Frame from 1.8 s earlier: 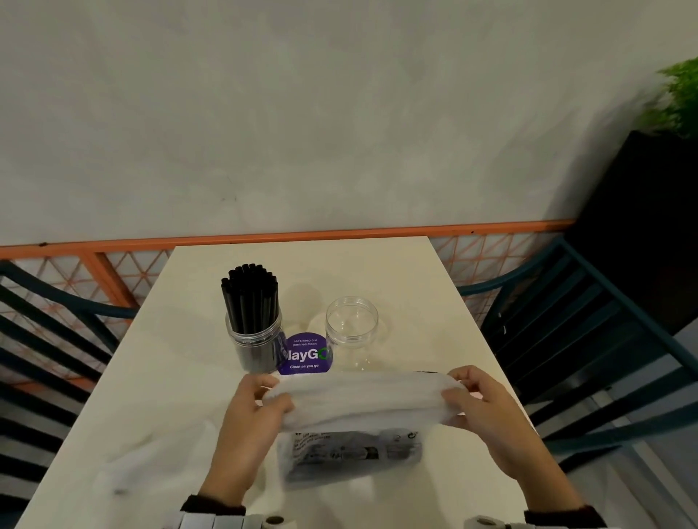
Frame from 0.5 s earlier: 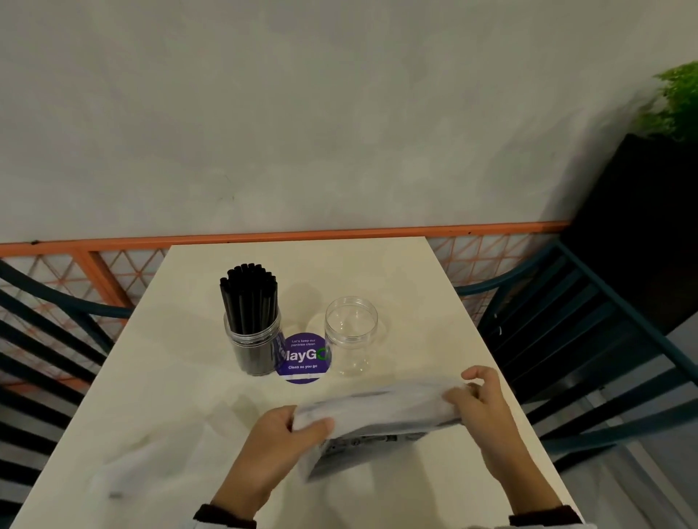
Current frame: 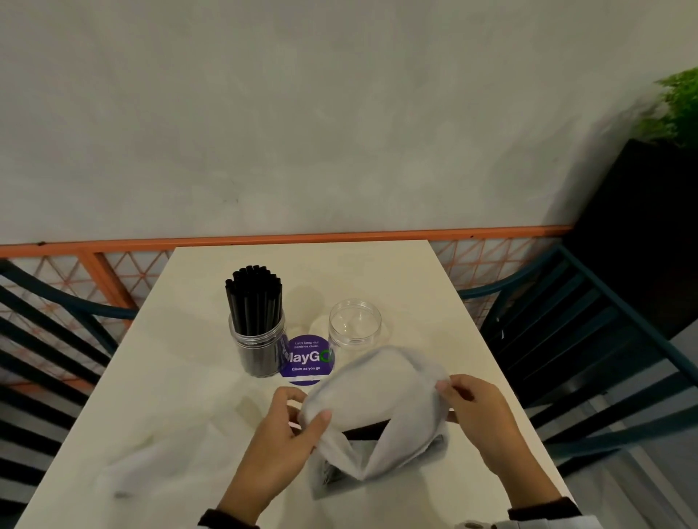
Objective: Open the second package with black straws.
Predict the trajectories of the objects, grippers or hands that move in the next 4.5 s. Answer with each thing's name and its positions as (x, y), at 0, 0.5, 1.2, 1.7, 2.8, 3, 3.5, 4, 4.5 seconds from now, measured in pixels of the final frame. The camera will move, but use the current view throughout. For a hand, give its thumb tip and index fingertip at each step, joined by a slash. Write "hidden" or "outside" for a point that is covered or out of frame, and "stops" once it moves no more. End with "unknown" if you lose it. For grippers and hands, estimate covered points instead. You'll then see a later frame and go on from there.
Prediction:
translucent plastic bag with warning print: (376, 420) (380, 427) (371, 433) (378, 441) (370, 442) (371, 438) (370, 446) stops
left hand: (327, 408)/(314, 405) (297, 399)/(317, 408) (329, 418)/(334, 408) (307, 441)/(291, 436) (318, 441)/(301, 420) (315, 436)/(297, 433) (301, 426)/(306, 438) (322, 436)/(323, 434) (289, 451)/(313, 461)
right hand: (440, 384)/(432, 395) (453, 395)/(436, 404) (424, 418)/(409, 392) (437, 411)/(420, 415) (443, 419)/(444, 410) (439, 420)/(446, 420) (438, 427)/(438, 429) (438, 441)/(449, 436) (446, 441)/(441, 445)

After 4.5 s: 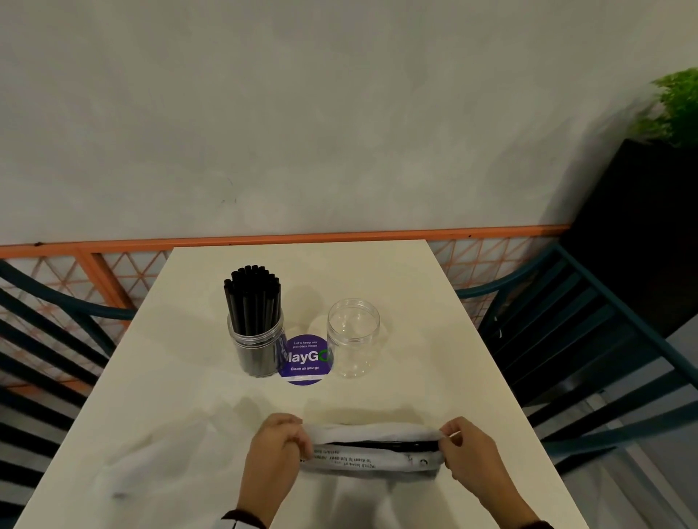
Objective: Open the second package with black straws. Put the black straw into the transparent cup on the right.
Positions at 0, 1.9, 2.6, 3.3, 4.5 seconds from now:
translucent plastic bag with warning print: (371, 449) (375, 433) (381, 426) (375, 430) (364, 435)
bundle of thin black straws: (374, 448) (378, 438) (386, 430) (398, 423) (395, 415)
left hand: (288, 450)/(312, 459) (312, 413)/(310, 421) (319, 406)/(317, 412) (335, 413)/(334, 414) (341, 401)/(350, 390)
right hand: (444, 440)/(440, 443) (387, 425)/(375, 422) (397, 411)/(387, 418) (369, 423)/(371, 384) (358, 436)/(378, 375)

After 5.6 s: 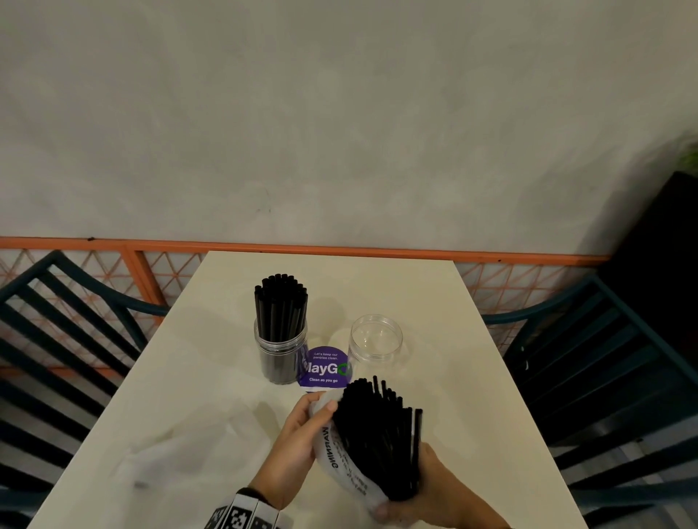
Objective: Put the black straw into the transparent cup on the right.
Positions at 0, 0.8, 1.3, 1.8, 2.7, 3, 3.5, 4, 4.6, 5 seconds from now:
translucent plastic bag with warning print: (354, 471) (357, 456) (358, 437) (377, 454) (379, 444) (383, 455) (387, 468) (399, 483) (490, 344) (460, 286)
bundle of thin black straws: (382, 442) (354, 415) (360, 399) (371, 400) (374, 386) (369, 404) (385, 420) (394, 394) (438, 342) (414, 313)
left hand: (335, 406)/(344, 396) (304, 385)/(319, 386) (305, 387)/(321, 385) (364, 434)/(345, 429) (383, 440)/(370, 427) (391, 383)/(356, 319) (399, 370)/(400, 362) (421, 380)/(416, 372) (398, 323)/(398, 298) (416, 339)/(365, 303)
right hand: (375, 516)/(382, 429) (398, 457)/(410, 449) (384, 442)/(388, 428) (389, 444)/(386, 416) (399, 432)/(389, 410) (394, 447)/(392, 427) (391, 454)/(385, 438) (406, 466)/(396, 458) (484, 365)/(481, 342) (450, 311)/(442, 300)

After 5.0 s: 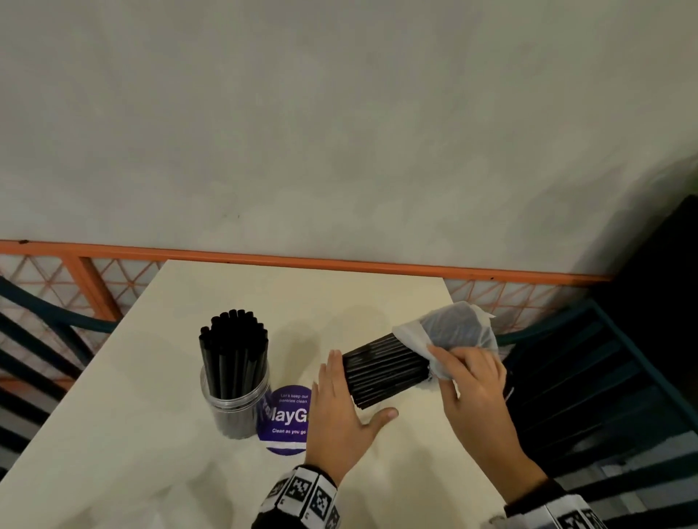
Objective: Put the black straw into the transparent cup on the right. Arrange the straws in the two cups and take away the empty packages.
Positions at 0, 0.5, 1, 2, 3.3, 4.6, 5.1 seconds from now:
translucent plastic bag with warning print: (456, 338) (425, 321) (380, 328) outside outside outside outside
bundle of thin black straws: (398, 362) (384, 364) (366, 373) (359, 383) stops
left hand: (400, 407)/(339, 349) (387, 403)/(334, 362) (385, 410)/(335, 359) outside outside outside outside
right hand: (443, 372)/(433, 353) (418, 365)/(401, 348) (388, 377)/(371, 368) outside/(386, 526) outside outside outside

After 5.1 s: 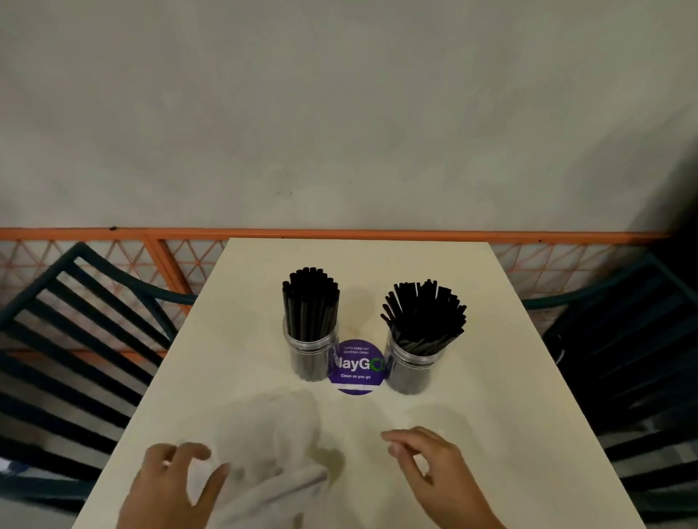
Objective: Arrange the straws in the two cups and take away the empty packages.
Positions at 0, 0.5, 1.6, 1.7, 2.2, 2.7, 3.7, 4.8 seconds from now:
bundle of thin black straws: (421, 327) (421, 327) (427, 312) (426, 310) (424, 309) (424, 310) (424, 318) (424, 318)
left hand: (245, 468)/(222, 479) (443, 383)/(383, 330) (458, 324)/(421, 289) (456, 327)/(422, 288) (450, 322)/(425, 287) (453, 327)/(425, 286) (333, 325)/(282, 273) (330, 313)/(306, 277)
right hand: (388, 447)/(373, 438) (442, 379)/(462, 316) (408, 319)/(404, 296) (411, 321)/(414, 285) (408, 317)/(405, 294) (403, 325)/(413, 284) (297, 325)/(323, 274) (289, 324)/(305, 276)

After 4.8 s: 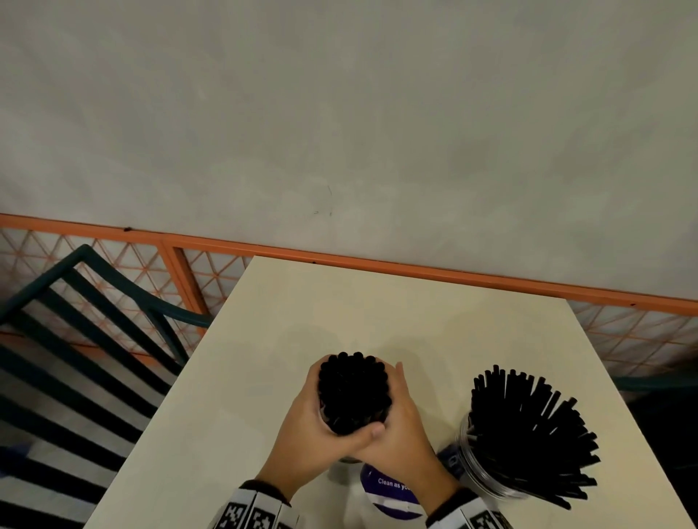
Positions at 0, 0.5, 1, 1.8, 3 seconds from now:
left hand: (386, 432)/(354, 360) (356, 500)/(308, 369) outside outside outside
right hand: (322, 436)/(354, 365) (342, 489)/(398, 380) outside outside outside

